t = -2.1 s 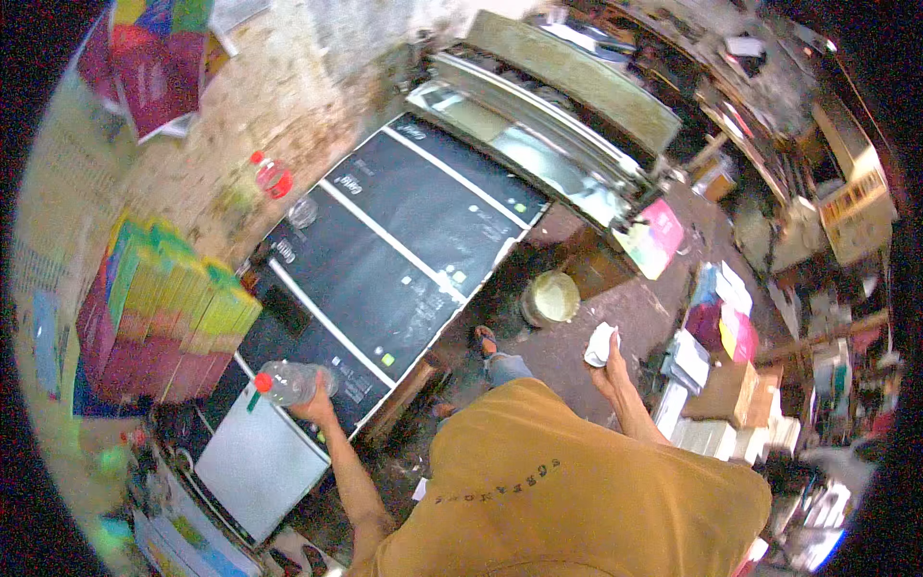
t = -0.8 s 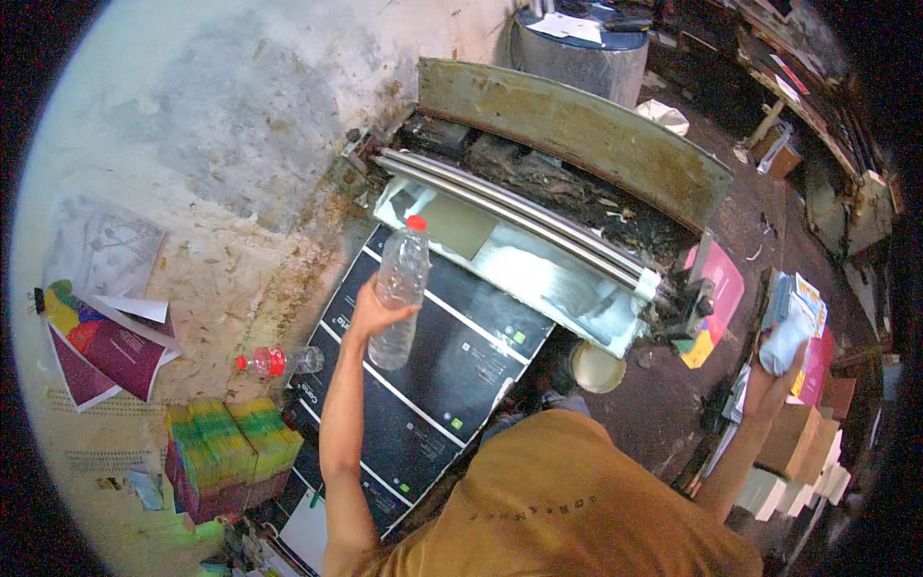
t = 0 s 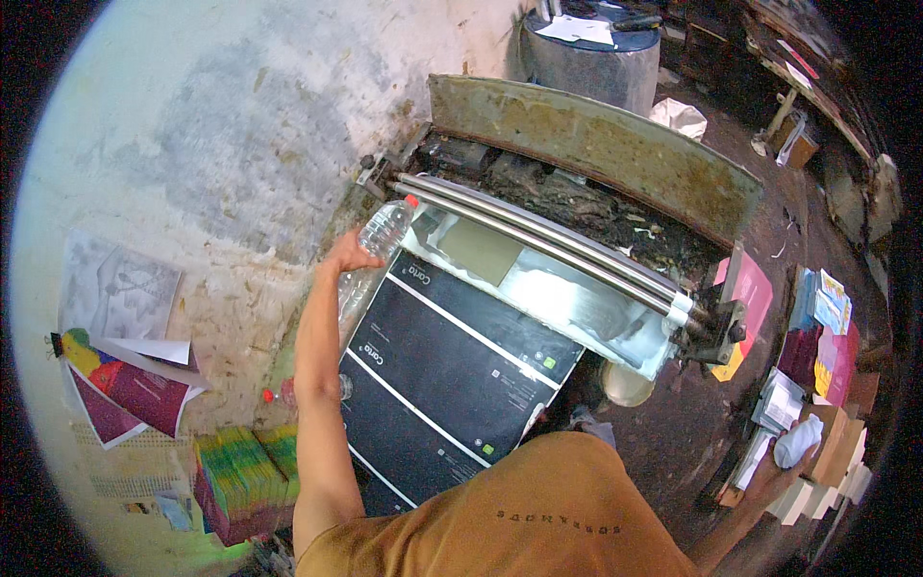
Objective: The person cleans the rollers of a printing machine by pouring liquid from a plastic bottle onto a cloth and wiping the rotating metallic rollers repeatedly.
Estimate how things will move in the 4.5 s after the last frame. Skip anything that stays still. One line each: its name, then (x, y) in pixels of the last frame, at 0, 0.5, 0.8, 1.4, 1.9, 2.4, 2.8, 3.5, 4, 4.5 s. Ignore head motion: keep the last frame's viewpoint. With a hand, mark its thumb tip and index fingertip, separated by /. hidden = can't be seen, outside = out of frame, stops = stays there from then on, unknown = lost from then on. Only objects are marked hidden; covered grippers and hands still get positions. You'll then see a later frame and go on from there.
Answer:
large clear plastic bottle with red cap: (371, 252) (403, 246) (449, 254) (553, 292) (591, 289) (598, 285) (599, 286) (600, 288) (601, 288) (595, 293)
crumpled white cloth: (798, 440) (774, 471) (759, 470) (762, 261) (700, 257) (684, 271) (675, 281) stops
left hand: (381, 263)/(368, 234) (404, 269)/(395, 231) (445, 276)/(438, 235) (539, 313)/(545, 260) (576, 310)/(585, 265) (583, 302)/(594, 259) (587, 304)/(593, 262) (589, 309)/(592, 267) (589, 308)/(592, 267) (583, 314)/(587, 275)
right hand: (812, 450)/(811, 429) (789, 479)/(793, 454) (776, 479)/(775, 452) (761, 272)/(758, 251) (703, 274)/(698, 250) (691, 281)/(680, 266) (685, 287)/(670, 273) (691, 289)/(673, 276) stops

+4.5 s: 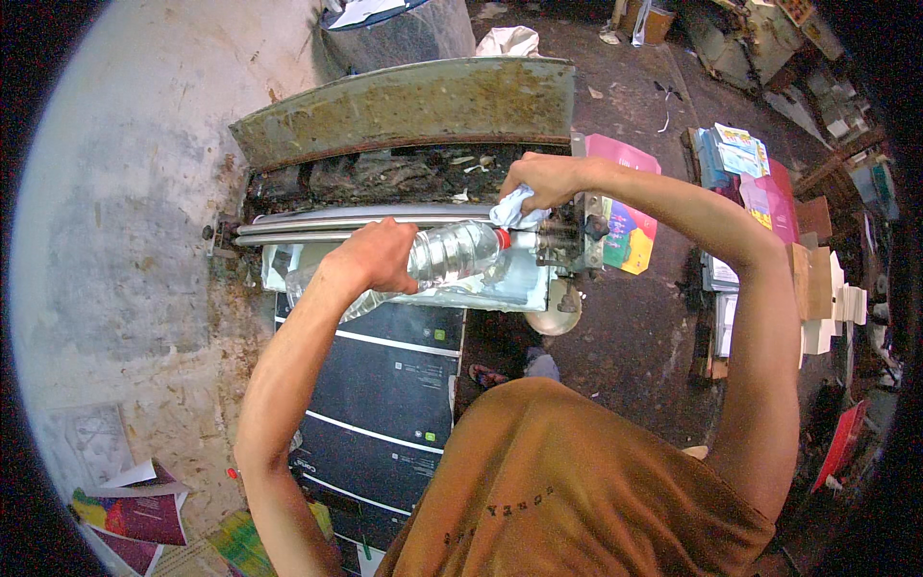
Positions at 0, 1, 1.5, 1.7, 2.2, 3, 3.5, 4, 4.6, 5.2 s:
large clear plastic bottle with red cap: (414, 261) (400, 320) (383, 343) (386, 339) (384, 334) (351, 357) (338, 348) (334, 346) (326, 338) (323, 343)
crumpled white cloth: (513, 209) (512, 207) (502, 254) (510, 250) (476, 251) (427, 254) (390, 277) (389, 267) (386, 265) (381, 274)
left hand: (409, 287)/(400, 247) (413, 345)/(388, 297) (399, 367)/(377, 329) (401, 365)/(379, 326) (400, 361)/(378, 320) (364, 376)/(344, 346) (348, 366)/(334, 342) (343, 362)/(329, 338) (335, 359)/(320, 333) (333, 362)/(316, 336)
right hand: (530, 211)/(508, 205) (532, 215)/(504, 205) (502, 248)/(496, 244) (508, 244)/(506, 238) (520, 253)/(517, 246) (420, 251)/(427, 236) (392, 268)/(397, 257) (373, 271)/(397, 258) (371, 269)/(377, 263) (378, 257)/(378, 267)

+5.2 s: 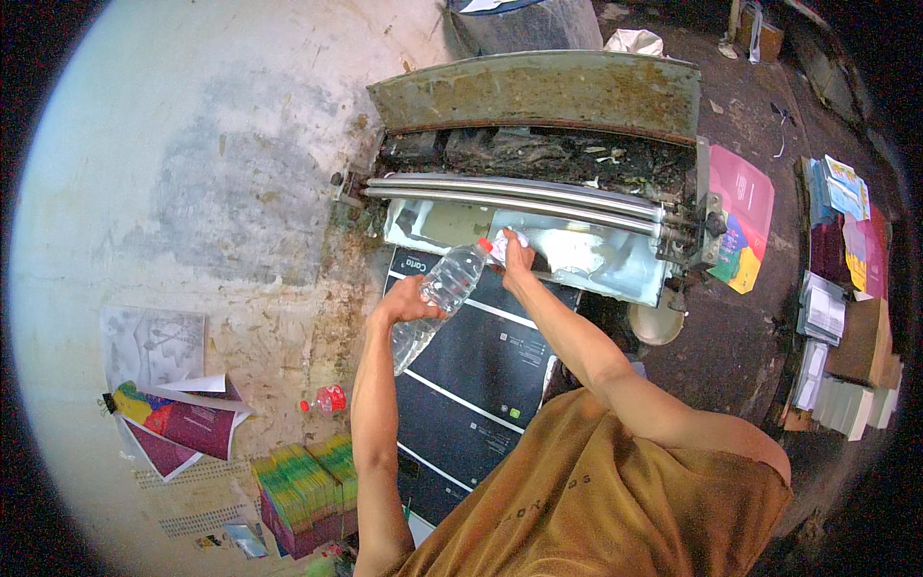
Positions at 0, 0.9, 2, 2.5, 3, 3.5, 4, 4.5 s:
large clear plastic bottle with red cap: (437, 297) (436, 294) (435, 291) (430, 286) (434, 284) (433, 281) (433, 284) (435, 275)
left hand: (443, 317)/(431, 290) (442, 310)/(433, 276) (438, 310)/(429, 279) (432, 304)/(417, 276) stops

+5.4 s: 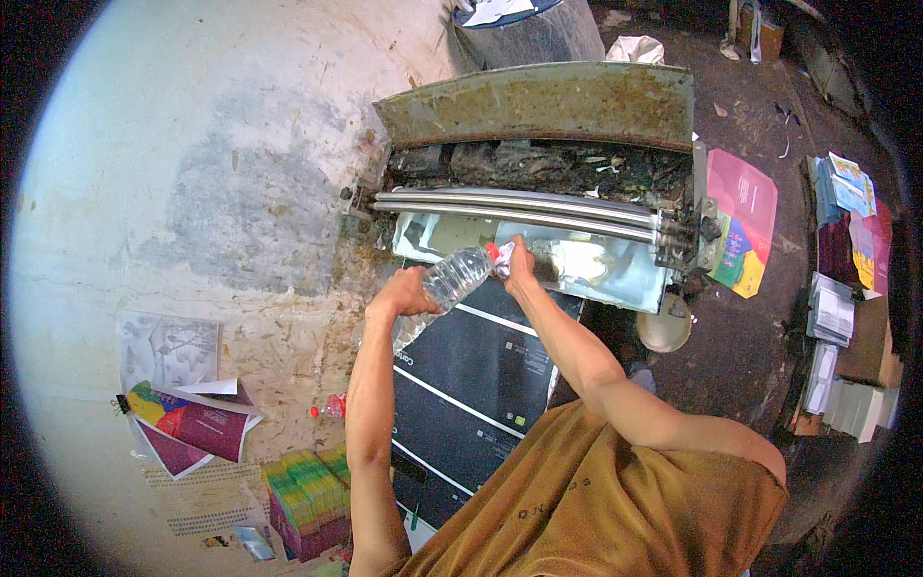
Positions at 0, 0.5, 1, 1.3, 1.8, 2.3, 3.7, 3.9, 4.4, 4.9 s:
large clear plastic bottle with red cap: (438, 288) (436, 285) (433, 290) (431, 294) (433, 291) (429, 298) (466, 250) (485, 237) (523, 213) (539, 207)
crumpled white cloth: (503, 258) (512, 250) (512, 253) (504, 259) (503, 257) (519, 254) (609, 147) (626, 157) (639, 198) (645, 205)
left hand: (437, 312)/(422, 277) (433, 307)/(422, 278) (431, 315)/(419, 283) (430, 316)/(417, 285) (434, 314)/(422, 280) (435, 314)/(417, 279) (457, 275)/(448, 235) (473, 261)/(467, 221) (511, 234)/(514, 193) (528, 227)/(528, 190)
right hand: (506, 237)/(502, 244) (493, 242)/(501, 243) (499, 245)/(506, 243) (506, 252)/(506, 249) (499, 246)/(500, 246) (518, 238)/(514, 236) (606, 151)/(598, 142) (625, 162)/(620, 150) (643, 202)/(630, 192) (649, 211)/(639, 204)

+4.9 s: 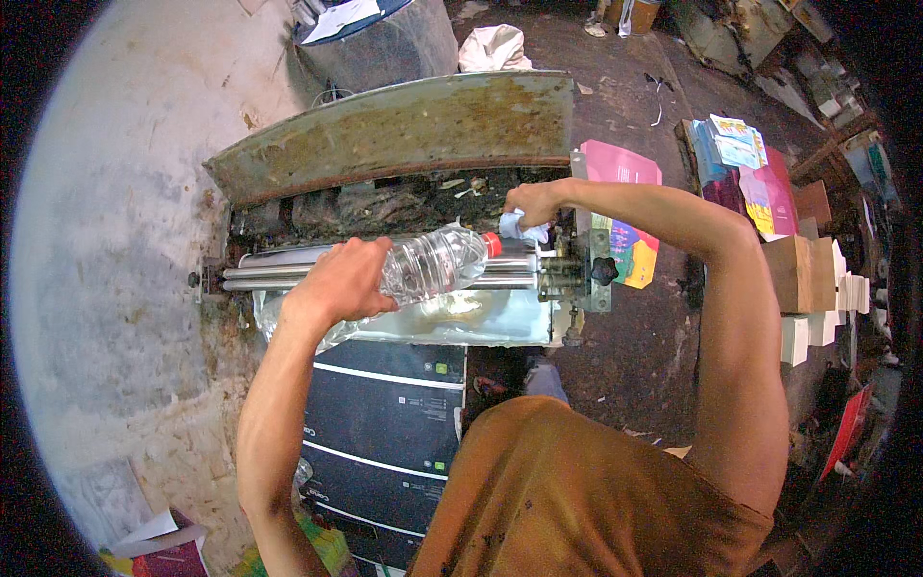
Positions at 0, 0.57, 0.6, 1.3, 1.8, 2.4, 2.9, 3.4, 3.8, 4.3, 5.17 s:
large clear plastic bottle with red cap: (397, 276) (411, 266) (412, 265) (415, 265) (390, 271) (404, 267) (413, 264) (393, 264) (374, 274) (372, 276) (385, 275)
crumpled white cloth: (521, 226) (524, 228) (525, 228) (526, 231) (527, 230) (526, 230) (525, 230) (518, 218) (508, 204) (515, 219) (503, 226)
left hand: (389, 305)/(381, 257) (406, 289)/(399, 247) (406, 289)/(400, 248) (407, 289)/(402, 247) (389, 296)/(380, 251) (399, 289)/(393, 249) (409, 283)/(405, 244) (383, 290)/(380, 247) (369, 298)/(364, 254) (367, 300)/(360, 260) (384, 289)/(379, 254)
right hand: (526, 234)/(513, 226) (527, 232)/(512, 223) (527, 232)/(512, 223) (528, 230)/(516, 223) (527, 229)/(517, 219) (529, 229)/(513, 222) (527, 231)/(513, 220) (521, 224)/(505, 216) (509, 208)/(497, 203) (515, 220)/(505, 214) (512, 233)/(494, 215)

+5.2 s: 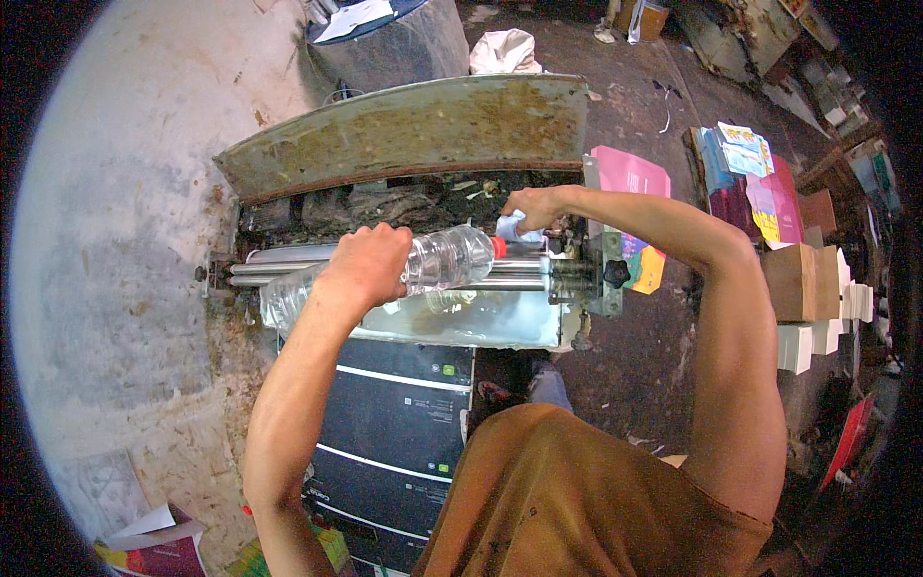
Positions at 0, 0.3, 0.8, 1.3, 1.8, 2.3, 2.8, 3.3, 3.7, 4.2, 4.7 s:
large clear plastic bottle with red cap: (399, 271) (402, 268) (402, 268) (370, 293) (372, 290) (389, 268) (411, 257) (405, 256) (370, 261) (343, 273) (343, 279)
crumpled white cloth: (516, 228) (524, 227) (530, 229) (531, 218) (533, 223) (522, 227) (533, 230) (532, 232) (523, 229) (488, 228) (468, 229)
left hand: (397, 286)/(393, 250) (397, 287)/(392, 250) (399, 287)/(392, 251) (369, 312)/(358, 276) (369, 305)/(358, 272) (382, 289)/(378, 251) (405, 277)/(405, 238) (400, 273)/(399, 237) (363, 282)/(361, 246) (339, 296)/(334, 258) (338, 298)/(334, 265)
right hand: (525, 235)/(508, 217) (532, 234)/(520, 224) (537, 235)/(522, 223) (539, 226)/(524, 212) (539, 231)/(525, 215) (528, 235)/(513, 221) (537, 236)/(528, 229) (536, 236)/(525, 227) (527, 236)/(515, 223) (491, 233)/(482, 221) (473, 234)/(460, 216)

